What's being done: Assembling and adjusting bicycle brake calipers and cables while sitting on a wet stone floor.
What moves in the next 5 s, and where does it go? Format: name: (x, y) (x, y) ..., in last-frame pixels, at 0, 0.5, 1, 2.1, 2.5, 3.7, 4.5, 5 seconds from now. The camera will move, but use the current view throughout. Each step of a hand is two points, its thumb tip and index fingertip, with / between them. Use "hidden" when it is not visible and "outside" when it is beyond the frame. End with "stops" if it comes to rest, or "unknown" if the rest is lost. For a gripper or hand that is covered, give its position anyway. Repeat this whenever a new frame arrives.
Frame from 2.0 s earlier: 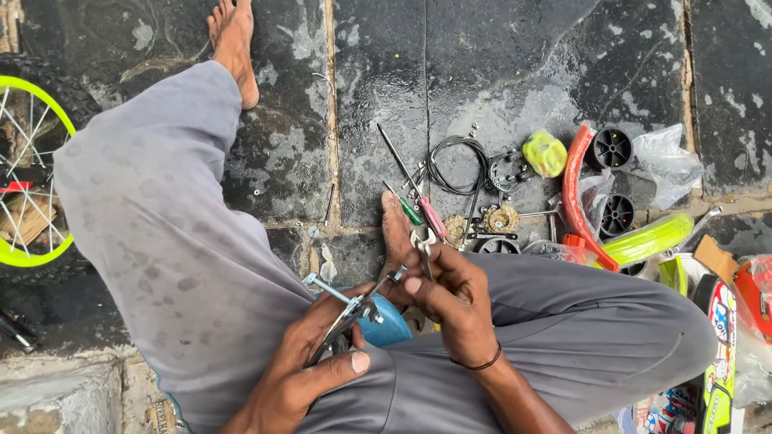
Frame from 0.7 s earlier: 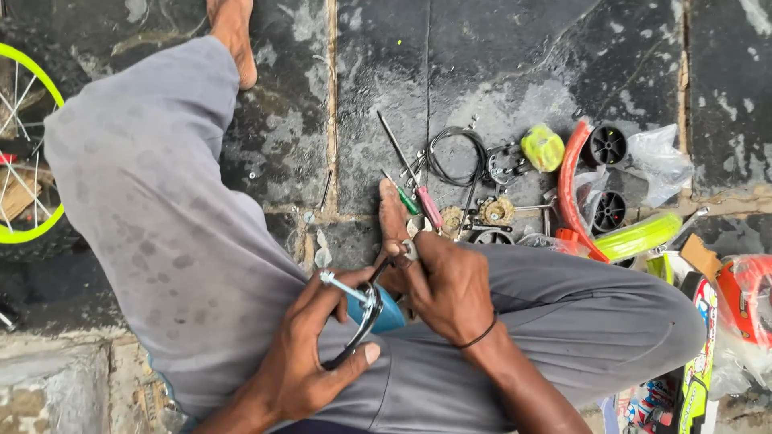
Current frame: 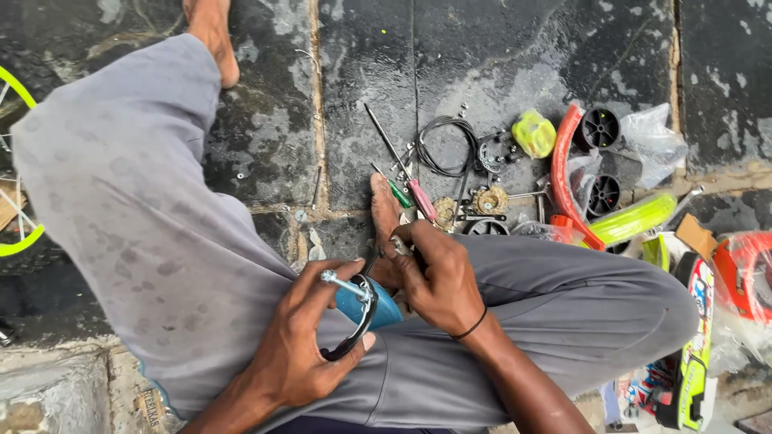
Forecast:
black bicycle brake caliper: (367, 301) (381, 305) (383, 304) (375, 299) (364, 291) (291, 234) (303, 236) (322, 235)
small silver open-end wrench: (403, 250) (417, 248) (409, 247) (417, 248) (420, 249) hidden hidden hidden
long pink-handled screwdriver: (403, 169) (403, 169) (403, 169) (403, 169) (403, 169) (403, 169) (472, 336) (450, 345)
left hand: (369, 337)/(354, 262) (376, 340)/(367, 262) (380, 343)/(370, 266) (376, 337)/(365, 264) (372, 328)/(367, 257) (267, 216)/(279, 235) (280, 214)/(294, 240) (297, 214)/(313, 243)
right hand: (390, 246)/(403, 246) (395, 244)/(419, 257) (394, 248)/(417, 260) (392, 241)/(416, 267) (388, 262)/(391, 244) (570, 231)/(577, 221) outside/(553, 401) unknown

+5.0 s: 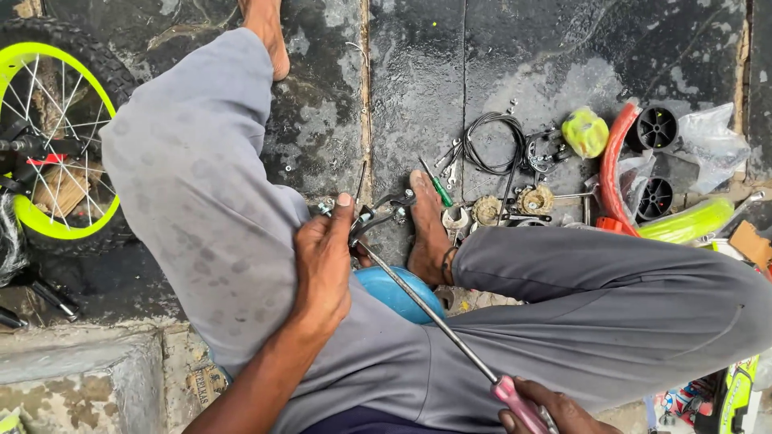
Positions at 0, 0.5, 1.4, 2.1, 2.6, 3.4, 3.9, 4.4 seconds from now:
black bicycle brake caliper: (365, 219) (367, 224) (362, 223) (350, 214) (401, 293) (401, 297) (393, 341) (389, 345)
small silver open-end wrench: hidden (558, 414) outside (519, 392) (520, 160) (430, 289) (462, 354) (430, 332)
long pink-handled screwdriver: (487, 335) (459, 347) (437, 355) (437, 344) (496, 146) (471, 198) stops
left hand: (343, 198)/(357, 227) (347, 201)/(357, 237) (335, 200)/(351, 227) (320, 196)/(338, 215) (392, 290)/(397, 260) (417, 310)/(410, 251) (399, 382)/(420, 317) (410, 367)/(408, 294)

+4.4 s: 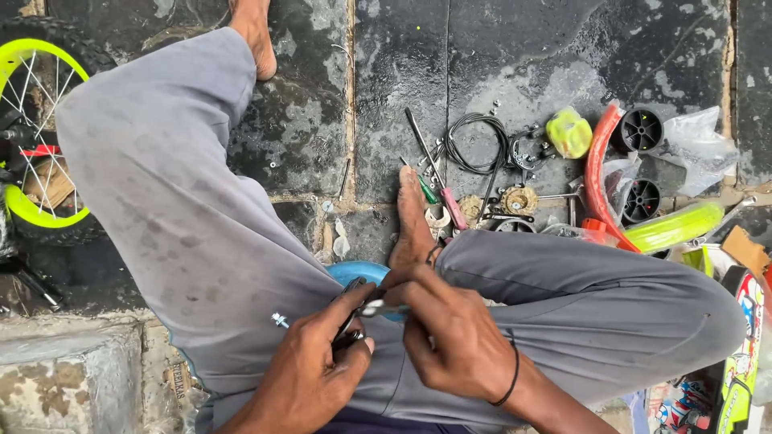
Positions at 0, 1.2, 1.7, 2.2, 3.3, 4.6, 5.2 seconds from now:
black bicycle brake caliper: (349, 323) (363, 337) (361, 340) (367, 336) (372, 346) (371, 330) (374, 337)
small silver open-end wrench: (386, 307) (417, 302) (401, 311) (413, 304) hidden (407, 325) (422, 310)
left hand: (367, 344)/(372, 275) (359, 283)/(391, 310) (363, 288)/(391, 316) (363, 288)/(397, 304) (374, 295)/(402, 315) (368, 286)/(394, 300) (379, 296)/(406, 316)
right hand: (405, 320)/(383, 299) (406, 321)/(415, 302) (384, 325)/(391, 308) (444, 315)/(412, 291) (426, 312)/(403, 300) (410, 336)/(409, 341) (427, 318)/(435, 308)

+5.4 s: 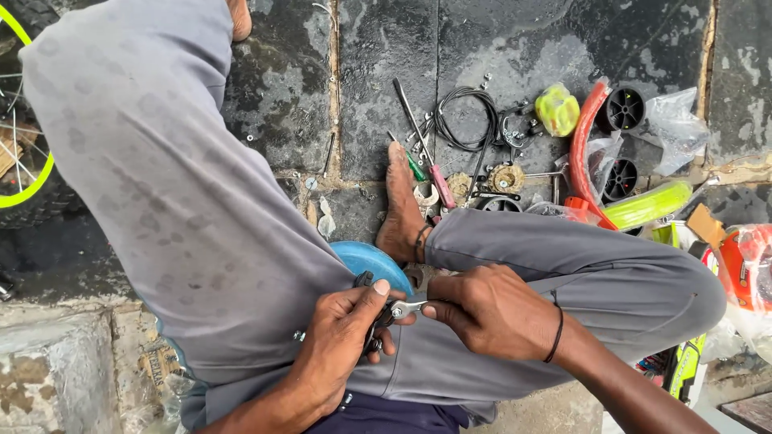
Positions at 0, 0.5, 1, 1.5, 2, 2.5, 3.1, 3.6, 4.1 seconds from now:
black bicycle brake caliper: (376, 325) (364, 318) (302, 344) (326, 340) (343, 355) (377, 351) (361, 345) (366, 338) (348, 337)
small silver open-end wrench: (421, 305) (399, 317) (374, 330) (358, 312) (389, 331) (413, 336) (387, 311) (398, 301) (400, 300)
left hand: (377, 281)/(405, 297) (358, 278)/(388, 295) (331, 364)/(324, 330) (297, 314)/(303, 286) (332, 308)/(363, 328) (378, 312)/(396, 332) (342, 302)/(383, 291) (349, 279)/(383, 302) (322, 293)/(364, 304)
right hand: (427, 314)/(430, 306) (451, 304)/(440, 312) (383, 326)/(364, 350) (364, 314)/(354, 331) (390, 341)/(396, 351) (420, 348)/(409, 330) (379, 316)/(382, 302) (406, 316)/(398, 295) (420, 310)/(410, 291)

